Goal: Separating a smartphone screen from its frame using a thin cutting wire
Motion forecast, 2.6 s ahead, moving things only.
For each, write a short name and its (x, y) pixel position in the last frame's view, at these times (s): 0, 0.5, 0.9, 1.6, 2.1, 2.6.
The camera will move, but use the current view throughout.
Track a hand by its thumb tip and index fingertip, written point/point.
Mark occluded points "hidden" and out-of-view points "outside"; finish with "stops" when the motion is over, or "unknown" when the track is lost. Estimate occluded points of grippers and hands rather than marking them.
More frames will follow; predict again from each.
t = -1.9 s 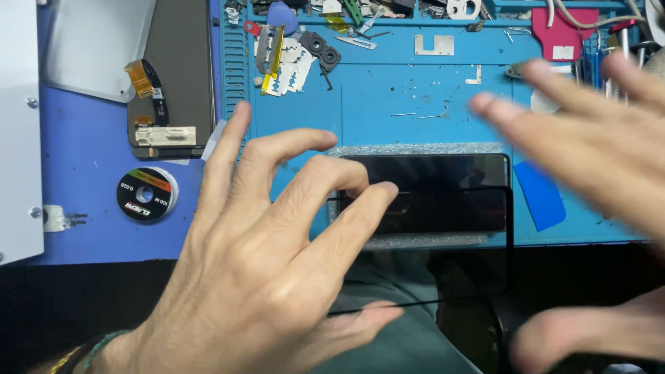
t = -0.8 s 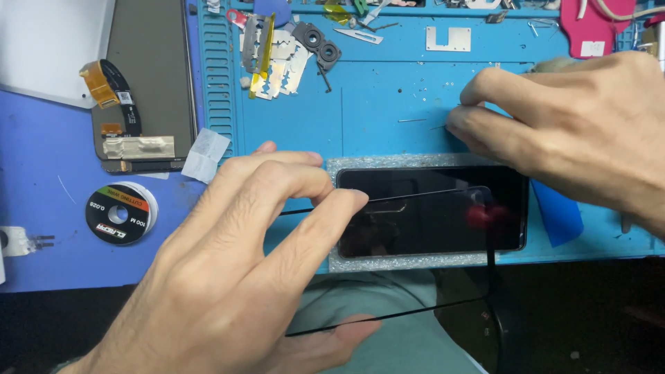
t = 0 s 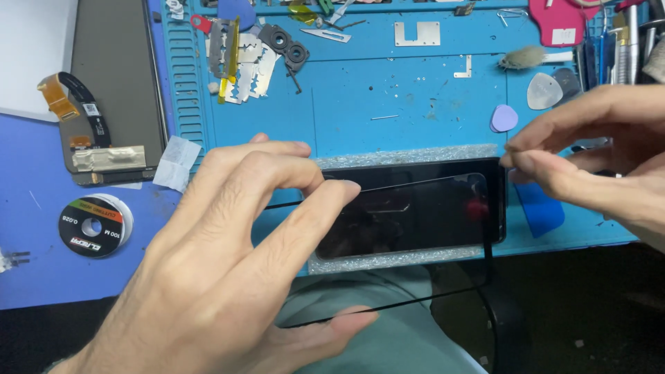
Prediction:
black-bordered clear glass screen panel: (374, 252) (383, 249) (385, 248) (386, 252) stops
thin small metal pin: (459, 153) (493, 174) (486, 173) (485, 180) stops
left hand: (378, 300)/(348, 187) (384, 293)/(359, 188) stops
right hand: (557, 156)/(518, 141) (511, 175)/(490, 162) (503, 174)/(486, 166) (507, 180)/(491, 169) stops

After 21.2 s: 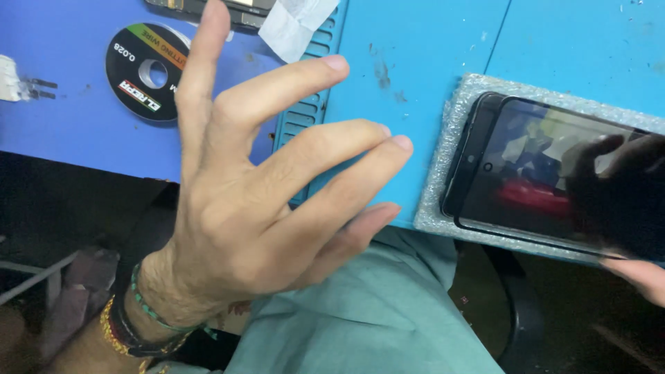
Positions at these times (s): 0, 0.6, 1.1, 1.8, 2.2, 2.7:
black-bordered clear glass screen panel: hidden hidden (580, 199) (601, 200) (611, 201) (618, 197)
left hand: (391, 212)/(396, 147) (447, 238)/(447, 156) (566, 306)/outside (562, 242)/outside (593, 236)/outside (632, 224)/outside

